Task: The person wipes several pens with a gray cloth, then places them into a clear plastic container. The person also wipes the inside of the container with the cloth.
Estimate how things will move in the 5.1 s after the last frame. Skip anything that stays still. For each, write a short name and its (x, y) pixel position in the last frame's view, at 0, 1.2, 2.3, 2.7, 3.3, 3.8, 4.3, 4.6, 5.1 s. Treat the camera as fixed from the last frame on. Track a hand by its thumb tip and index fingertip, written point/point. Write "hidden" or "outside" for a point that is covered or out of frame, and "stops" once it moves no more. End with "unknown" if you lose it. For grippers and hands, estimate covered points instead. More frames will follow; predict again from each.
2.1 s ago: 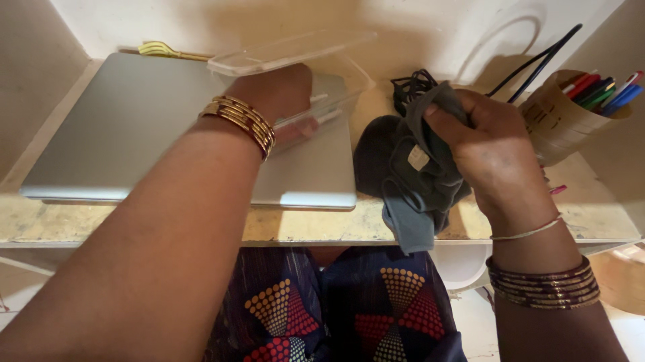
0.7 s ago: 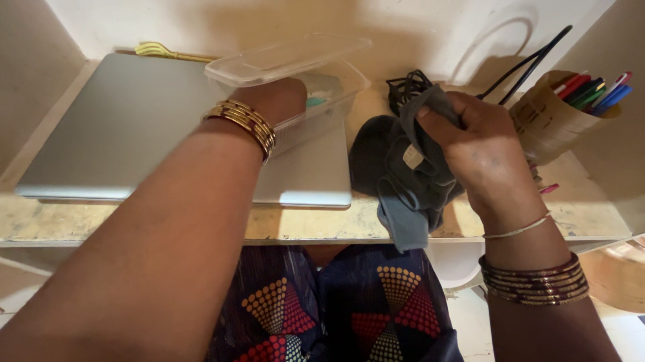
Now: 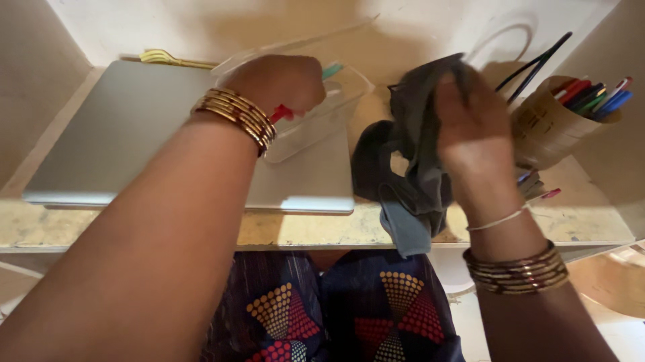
clear plastic container with hinged lid: (307, 109) (291, 78) (311, 93) (313, 92) (331, 93) (334, 91) (329, 96) stops
gray cloth: (411, 161) (398, 169) (397, 174) (410, 160) (387, 144) (385, 142) (394, 140) (398, 141) (392, 152)
bunch of red, white and teal pens: (304, 93) (208, 7) (231, 57) (242, 32) (277, 49) (287, 52) stops
left hand: (300, 100)/(291, 114) (220, 42)/(194, 8) (270, 70)/(253, 28) (268, 64)/outside (281, 73)/outside (282, 81)/(292, 3) (279, 75)/outside (276, 78)/(283, 5) (273, 81)/(284, 7)
right hand: (443, 82)/(431, 86) (330, 138)/(327, 121) (359, 158)/(348, 134) (444, 100)/(429, 97) (297, 144)/(291, 122) (308, 133)/(276, 103) (336, 106)/(355, 77) (321, 128)/(337, 117) (286, 144)/(283, 129)

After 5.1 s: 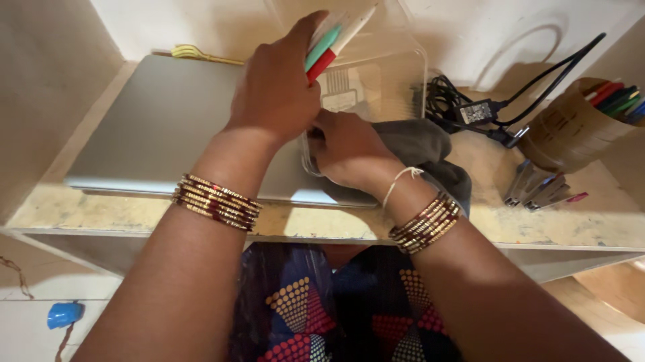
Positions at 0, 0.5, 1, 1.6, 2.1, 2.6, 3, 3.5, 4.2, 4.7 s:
gray cloth: (418, 153) (423, 146) (417, 147) (425, 146) (421, 149) (422, 161) (389, 157) (424, 161) (422, 161) (426, 156)
left hand: (305, 79)/(321, 7) (309, 78)/(321, 9) (310, 78)/(320, 11) (311, 82)/(322, 6) (311, 84)/(322, 6) (312, 91)/(323, 16) (306, 87)/(321, 15) (313, 89)/(329, 17) stops
right hand: (312, 142)/(310, 127) (354, 133)/(357, 85) (320, 130)/(302, 98) (352, 131)/(367, 77) (327, 145)/(319, 130) (326, 154)/(312, 129) (376, 95)/(368, 79) (324, 140)/(323, 126) (328, 142)/(315, 93) (362, 120)/(387, 69)

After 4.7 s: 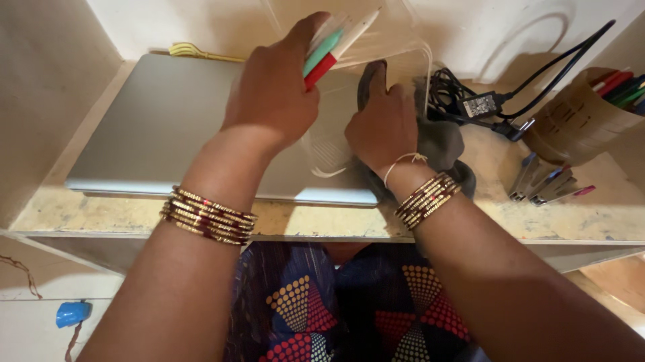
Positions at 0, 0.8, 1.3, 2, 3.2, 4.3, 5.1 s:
gray cloth: (428, 149) (432, 156) (424, 158) (420, 152) (432, 151) (383, 163) (415, 162)
bunch of red, white and teal pens: (321, 59) (322, 62) (320, 63) (320, 60) (320, 63) (314, 59) (305, 53)
left hand: (305, 83)/(321, 11) (307, 88)/(321, 6) (309, 88)/(322, 7) (309, 87)/(319, 9) (306, 89)/(320, 9) (304, 82)/(313, 5) (297, 76)/outside
right hand: (362, 113)/(387, 60) (355, 133)/(362, 128) (321, 154)/(309, 139) (313, 126)/(305, 105) (356, 132)/(365, 131) (350, 97)/(334, 74) (347, 150)/(318, 143)

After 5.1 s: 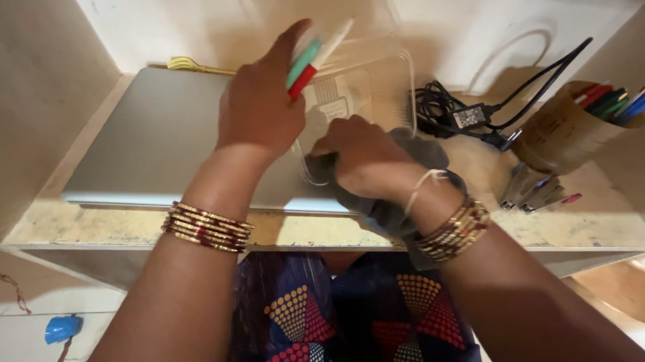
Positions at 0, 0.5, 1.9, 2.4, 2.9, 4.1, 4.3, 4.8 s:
clear plastic container with hinged lid: (353, 103) (314, 77) (330, 80) (283, 85) (249, 63) (284, 109) (292, 114) (303, 134)
gray cloth: (408, 176) (426, 156) (423, 154) (432, 178) (445, 177) stops
bunch of red, white and teal pens: (301, 72) (198, 71) (228, 95) (183, 73) (141, 60) (191, 83) (199, 86) (215, 95)
left hand: (294, 94)/(301, 17) (226, 91)/(205, 21) (256, 105)/(234, 60) (206, 93)/(188, 32) (171, 65)/(134, 17) (213, 96)/(206, 52) (212, 103)/(209, 58) (238, 114)/(229, 64)
right hand: (342, 164)/(314, 157) (490, 69)/(476, 52) (494, 64)/(474, 43) (500, 105)/(504, 99) (326, 162)/(350, 130) (353, 128)/(366, 112) (360, 127)/(373, 98) (401, 118)/(392, 105)

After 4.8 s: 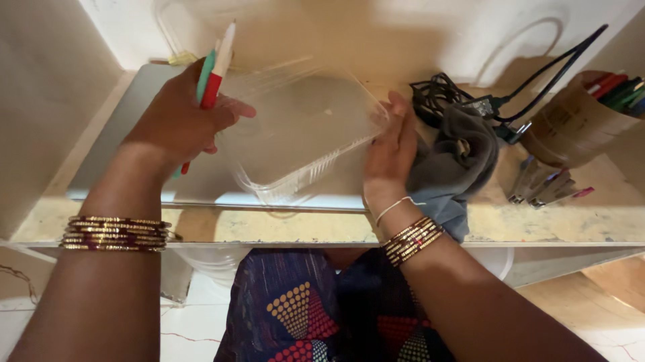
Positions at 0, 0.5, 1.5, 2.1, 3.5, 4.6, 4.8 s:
clear plastic container with hinged lid: (300, 129) (294, 133) (274, 119) (260, 110) (223, 104) stops
bunch of red, white and teal pens: (208, 90) (215, 88) (205, 66) (261, 70) (333, 135) (329, 130) (329, 131)
left hand: (231, 110)/(221, 59) (237, 106)/(229, 59) (224, 97)/(196, 74) (282, 97)/(253, 72) (357, 126)/(341, 131) (343, 129)/(316, 77) (343, 130)/(317, 79)
right hand: (399, 110)/(390, 97) (388, 106)/(372, 101) (327, 120)/(345, 103) (319, 133)/(327, 119) (396, 114)/(376, 117) (359, 133)/(370, 111) (392, 124)/(404, 100)

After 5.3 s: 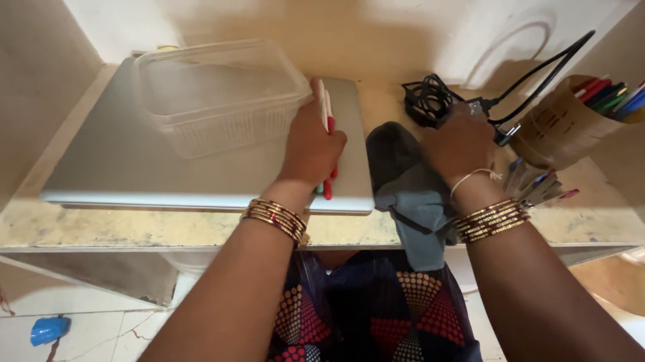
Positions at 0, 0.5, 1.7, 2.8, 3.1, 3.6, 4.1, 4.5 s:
bunch of red, white and teal pens: (329, 136) (327, 133) (325, 133) (322, 143) (323, 106) (347, 133) (347, 147) (293, 167)
left hand: (337, 133)/(314, 76) (335, 132)/(312, 75) (333, 123)/(329, 89) (337, 142)/(331, 112) (330, 121)/(324, 112) (337, 129)/(327, 129) (335, 124)/(329, 125) (337, 128)/(334, 128)
right hand: (429, 130)/(453, 119) (436, 138)/(436, 130) (364, 138)/(370, 129) (370, 143)/(364, 128) (370, 144)/(363, 129) (361, 141)/(362, 128) (357, 148)/(356, 126) (359, 150)/(356, 129)

